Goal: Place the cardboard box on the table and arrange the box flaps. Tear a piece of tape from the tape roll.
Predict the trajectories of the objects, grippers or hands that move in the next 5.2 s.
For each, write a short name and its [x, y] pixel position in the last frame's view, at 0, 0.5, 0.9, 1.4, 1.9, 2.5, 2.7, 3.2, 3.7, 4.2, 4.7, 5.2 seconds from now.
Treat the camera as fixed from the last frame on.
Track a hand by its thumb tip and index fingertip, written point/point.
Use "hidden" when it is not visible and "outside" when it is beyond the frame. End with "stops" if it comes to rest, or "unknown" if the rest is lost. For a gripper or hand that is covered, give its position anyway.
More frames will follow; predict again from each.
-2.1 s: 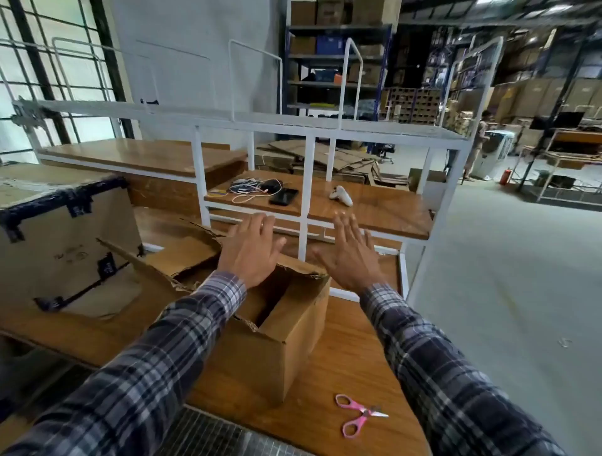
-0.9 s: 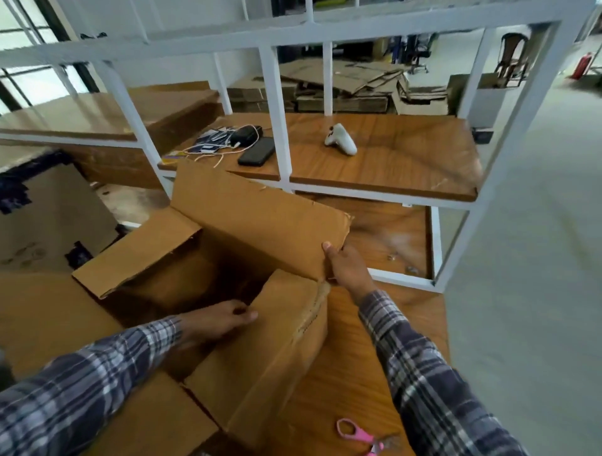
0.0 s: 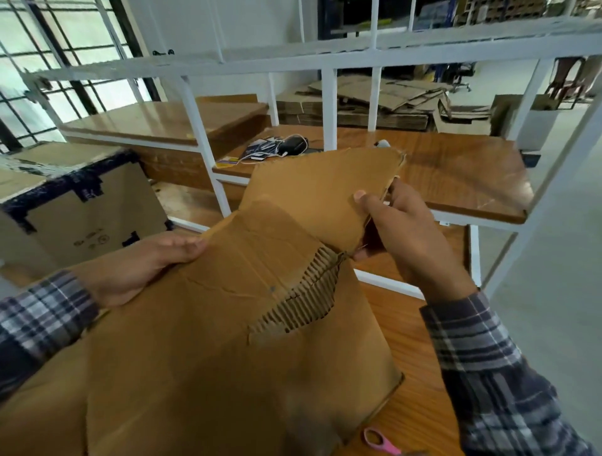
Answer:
open brown cardboard box: [235, 320] [232, 323] [240, 317] [254, 312] [281, 306] [268, 303] [275, 302] [261, 306] [235, 304] [226, 295] [245, 279] [245, 279]
left hand: [208, 245]/[230, 265] [201, 236]/[220, 256] [204, 227]/[223, 253] [223, 219]/[241, 238] [260, 210]/[271, 229] [234, 213]/[253, 231] [243, 211]/[261, 232] [299, 222]/[295, 247] [296, 251]/[290, 266] [305, 282]/[293, 269] outside outside
right hand: [359, 192]/[363, 181] [354, 177]/[360, 162] [357, 172]/[361, 163] [368, 167]/[368, 161] [395, 169]/[396, 164] [384, 161]/[385, 157] [386, 156]/[375, 163] [370, 196]/[358, 201] [350, 231]/[344, 227] [384, 298]/[373, 296] outside outside

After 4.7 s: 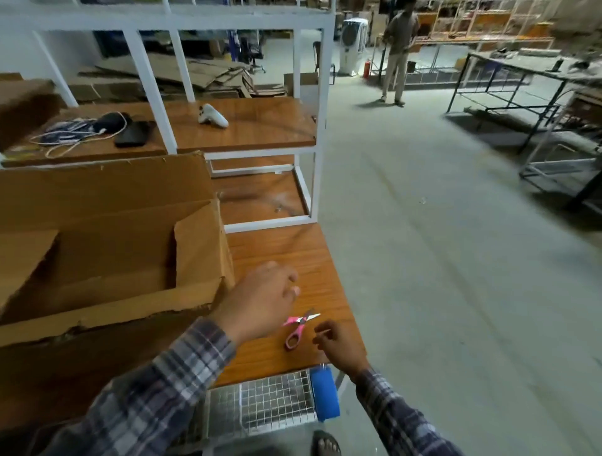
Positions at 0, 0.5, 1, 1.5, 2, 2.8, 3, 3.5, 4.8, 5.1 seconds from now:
blue tape roll: [325, 392] [327, 391] [333, 396] [322, 364] [341, 356] [325, 352] [322, 339] [323, 300] [332, 347] [331, 376]
left hand: [297, 282]/[299, 272] [308, 369]/[313, 372] [309, 355]/[306, 354] [298, 341]/[306, 356] [323, 312]/[322, 317] [318, 308]/[317, 314] [314, 298]/[313, 305] [320, 259]/[317, 266] [336, 264]/[327, 266] [332, 288]/[322, 290]
right hand: [321, 340]/[315, 337] [317, 392]/[325, 371] [320, 372]/[319, 365] [317, 330]/[310, 334] [328, 331]/[321, 323] [322, 351]/[319, 338] [313, 372]/[314, 346] [313, 327]/[318, 319] [324, 342]/[325, 349] [324, 367]/[338, 362]

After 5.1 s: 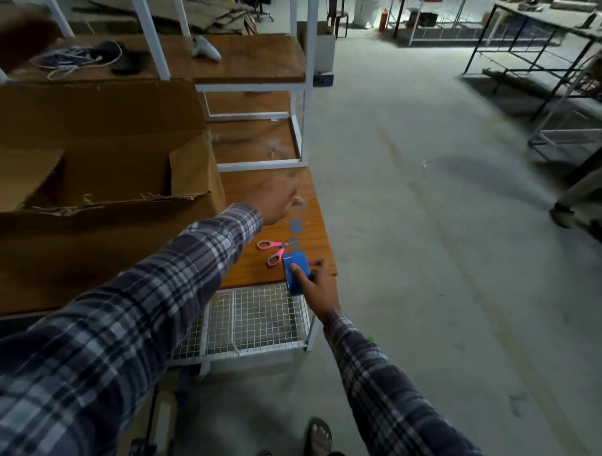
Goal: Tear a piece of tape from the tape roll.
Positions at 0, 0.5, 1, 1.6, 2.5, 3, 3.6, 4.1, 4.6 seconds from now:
blue tape roll: [297, 273] [304, 300] [302, 302] [297, 300] [303, 298] stops
pink-handled scissors: [277, 250] [277, 250] [277, 250] [277, 250] [277, 250] [277, 250] [277, 246] [275, 251] [264, 275]
left hand: [301, 198]/[293, 200] [302, 230]/[304, 234] [299, 237]/[300, 239] [300, 238]/[299, 240] [297, 238]/[298, 239] [293, 234]/[295, 237] [273, 258]/[266, 247] [262, 260]/[258, 257] [256, 283]/[250, 279]
right hand: [292, 266]/[306, 267] [298, 283]/[304, 281] [299, 282]/[303, 280] [301, 265]/[307, 277] [302, 258]/[323, 256] [297, 243]/[297, 236] [298, 243]/[296, 241] stops

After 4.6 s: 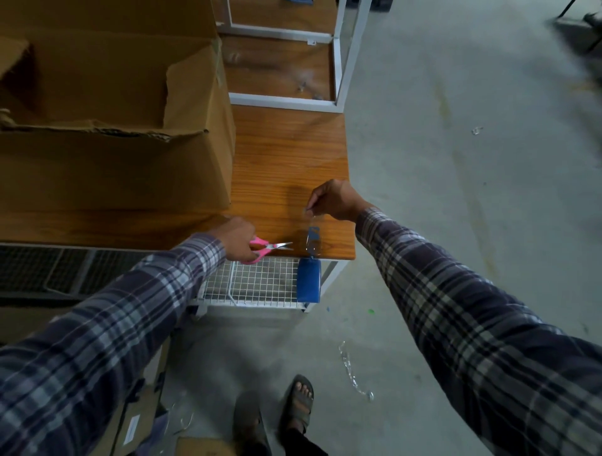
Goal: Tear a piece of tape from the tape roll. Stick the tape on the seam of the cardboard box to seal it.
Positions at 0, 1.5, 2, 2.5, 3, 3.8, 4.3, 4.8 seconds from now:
pink-handled scissors: [267, 247] [274, 212] [267, 208] stops
clear tape piece with blue patch: hidden [339, 192] [335, 207] [311, 169] [283, 39] outside [207, 24] [213, 45]
left hand: [256, 255]/[250, 249] [261, 222]/[257, 219] [329, 255]/[301, 236] [303, 164]/[295, 162] [259, 30]/[269, 32] outside [200, 34]/[202, 36] [204, 53]/[206, 47]
right hand: [312, 216]/[310, 213] [347, 188]/[349, 186] [349, 200]/[347, 198] [322, 157]/[318, 158] [305, 12]/[299, 18] outside outside [221, 19]/[217, 18]

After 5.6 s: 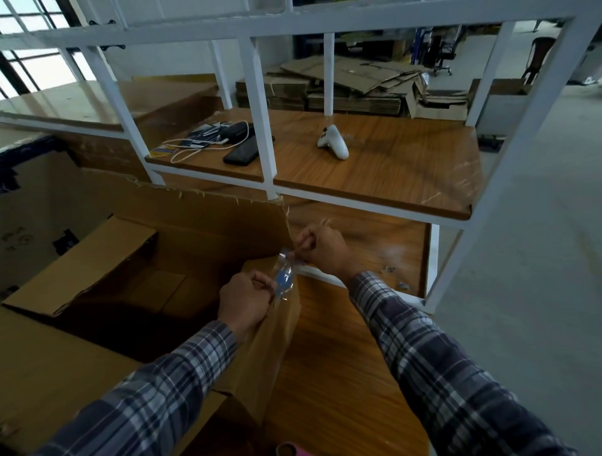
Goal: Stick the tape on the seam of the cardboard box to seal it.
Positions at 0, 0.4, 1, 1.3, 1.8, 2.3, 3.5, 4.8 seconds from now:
clear tape piece with blue patch: [283, 276] [281, 274] [281, 273] [282, 273] [285, 274] [292, 263] stops
left hand: [274, 283]/[274, 283] [270, 278]/[262, 269] [272, 277]/[259, 270] [272, 280]/[261, 273] [263, 295]/[267, 296] [297, 279]/[292, 260] [288, 271]/[282, 277] [291, 261]/[281, 269]
right hand: [299, 255]/[303, 244] [291, 256]/[304, 233] [293, 252]/[301, 239] [291, 256]/[298, 252] [292, 258]/[297, 258] [293, 257]/[294, 260] [300, 249]/[305, 251] [289, 261]/[283, 258]

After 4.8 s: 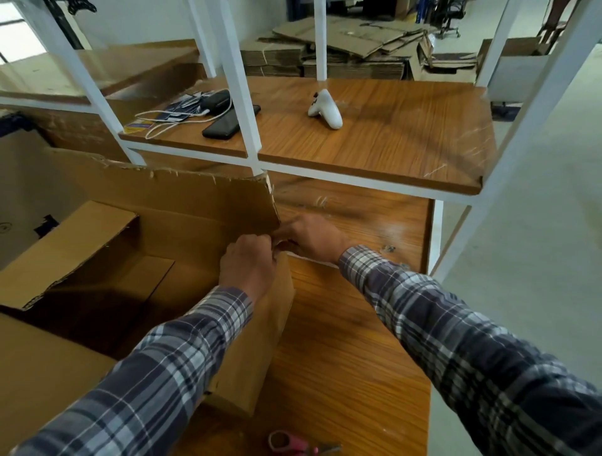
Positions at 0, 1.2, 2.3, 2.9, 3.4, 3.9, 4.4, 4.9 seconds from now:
left hand: [279, 245]/[268, 254] [277, 249]/[268, 254] [269, 278]/[261, 267] [278, 256]/[265, 258] [269, 268]/[269, 267] [274, 253]/[270, 252] [271, 272]/[268, 264] [266, 281]/[261, 272]
right hand: [277, 245]/[270, 242] [281, 251]/[271, 245] [280, 241]/[272, 243] [276, 258]/[264, 252] [277, 249]/[265, 249] [276, 251]/[270, 251] [282, 241]/[265, 243] [284, 234]/[264, 238]

